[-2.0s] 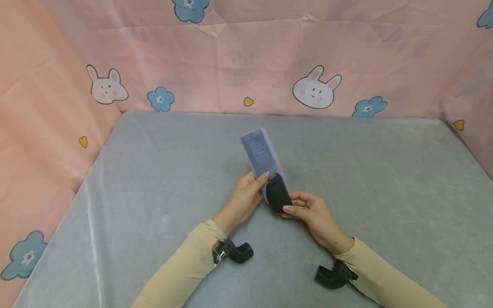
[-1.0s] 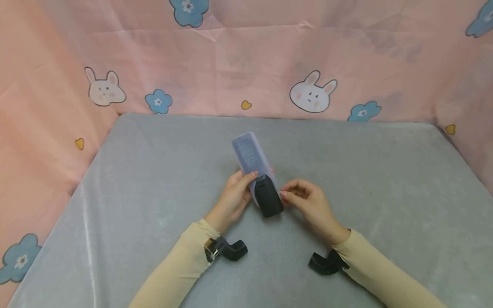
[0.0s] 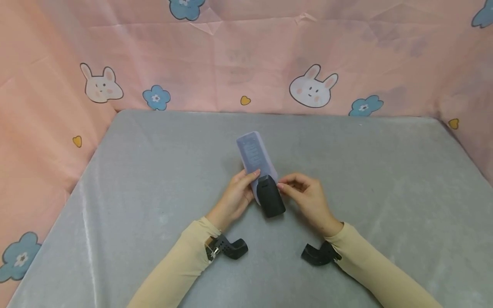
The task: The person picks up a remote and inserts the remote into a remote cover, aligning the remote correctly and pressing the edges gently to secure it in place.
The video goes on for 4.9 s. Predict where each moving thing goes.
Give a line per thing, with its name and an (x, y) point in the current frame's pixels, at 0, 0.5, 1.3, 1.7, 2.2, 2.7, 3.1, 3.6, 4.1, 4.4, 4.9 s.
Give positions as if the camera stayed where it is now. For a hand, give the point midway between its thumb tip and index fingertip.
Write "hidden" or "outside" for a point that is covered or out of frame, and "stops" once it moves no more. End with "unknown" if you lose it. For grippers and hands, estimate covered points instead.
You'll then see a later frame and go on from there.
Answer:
left hand: (268, 168) (268, 171) (267, 168) (268, 169) (268, 169) (259, 162) (263, 165) (267, 169) (266, 168) (265, 167) (260, 163)

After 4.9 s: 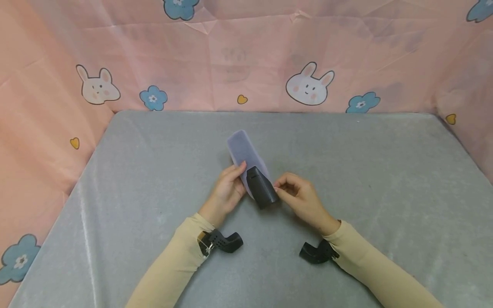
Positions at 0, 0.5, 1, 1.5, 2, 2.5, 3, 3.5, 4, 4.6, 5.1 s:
black remote control: (253, 169) (251, 166) (249, 163) (244, 168) (243, 168) (254, 166) (272, 169) (276, 201) (277, 212) (270, 190) (270, 192)
translucent lavender remote cover: (249, 159) (244, 155) (241, 153) (234, 159) (233, 159) (242, 163) (260, 169) (268, 210) (272, 221) (269, 201) (269, 203)
left hand: (257, 161) (257, 161) (254, 160) (234, 146) (225, 145) (233, 152) (250, 170) (271, 209) (287, 211) (282, 188) (283, 189)
right hand: (281, 189) (279, 189) (276, 191) (275, 191) (277, 188) (295, 171) (313, 158) (303, 163) (296, 168) (292, 177) (290, 181)

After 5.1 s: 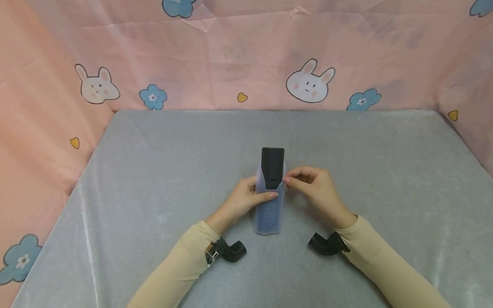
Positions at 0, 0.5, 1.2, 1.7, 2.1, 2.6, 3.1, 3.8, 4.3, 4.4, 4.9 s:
black remote control: (271, 190) (271, 190) (272, 193) (273, 201) (274, 205) (275, 206) (275, 206) (276, 198) (281, 180) (281, 179) (280, 165)
translucent lavender remote cover: (270, 201) (269, 201) (271, 204) (270, 213) (270, 217) (270, 218) (270, 218) (270, 209) (271, 191) (271, 188) (269, 169)
left hand: (284, 187) (282, 188) (283, 191) (284, 199) (286, 203) (286, 204) (287, 205) (285, 194) (276, 183) (276, 183) (271, 178)
right hand: (291, 180) (292, 180) (297, 175) (303, 166) (300, 167) (296, 170) (297, 170) (306, 163) (317, 156) (318, 156) (323, 154)

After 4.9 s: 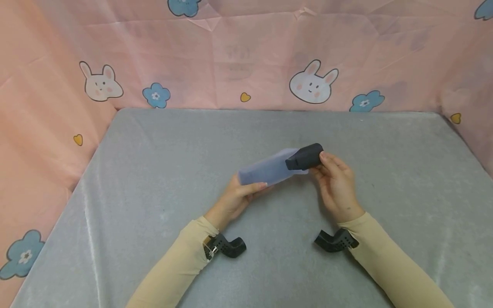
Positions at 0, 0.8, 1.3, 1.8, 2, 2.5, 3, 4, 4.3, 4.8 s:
black remote control: (283, 165) (254, 162) (252, 163) (254, 164) (254, 166) (257, 170) (261, 173) (262, 180) (262, 180) (259, 177)
translucent lavender remote cover: (271, 169) (243, 153) (245, 151) (248, 152) (248, 154) (254, 159) (258, 160) (263, 167) (263, 167) (259, 166)
left hand: (273, 178) (249, 159) (256, 161) (258, 159) (258, 159) (261, 162) (265, 168) (266, 176) (266, 175) (263, 173)
right hand: (326, 155) (283, 189) (272, 198) (270, 199) (270, 199) (280, 187) (283, 189) (280, 194) stops

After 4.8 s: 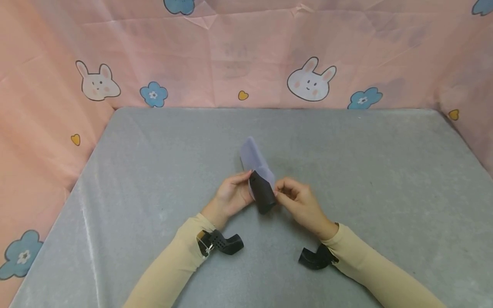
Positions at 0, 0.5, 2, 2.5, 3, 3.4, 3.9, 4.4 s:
black remote control: (257, 175) (247, 169) (252, 160) (249, 160) (244, 156) (253, 161) (275, 182) (292, 180)
translucent lavender remote cover: (257, 164) (247, 162) (250, 154) (248, 154) (244, 151) (253, 155) (278, 176) (295, 173)
left hand: (261, 171) (248, 166) (259, 158) (258, 159) (251, 154) (262, 160) (284, 182) (287, 191)
right hand: (281, 194) (282, 200) (281, 183) (284, 184) (276, 195) (276, 193) (292, 171) (305, 157)

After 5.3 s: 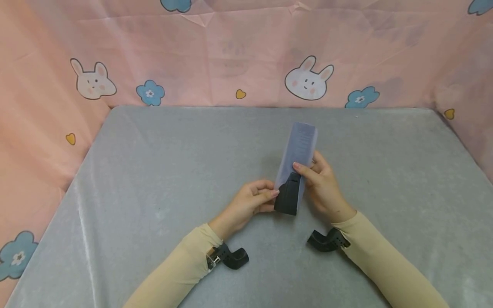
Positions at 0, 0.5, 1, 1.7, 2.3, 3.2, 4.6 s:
black remote control: (295, 170) (293, 168) (296, 165) (289, 170) (293, 169) (295, 166) (308, 159)
translucent lavender remote cover: (297, 165) (295, 163) (299, 160) (291, 165) (294, 165) (295, 164) (308, 158)
left hand: (286, 193) (283, 191) (280, 188) (281, 191) (284, 196) (283, 194) (295, 203)
right hand: (301, 155) (296, 162) (298, 162) (291, 165) (296, 162) (297, 162) (319, 155)

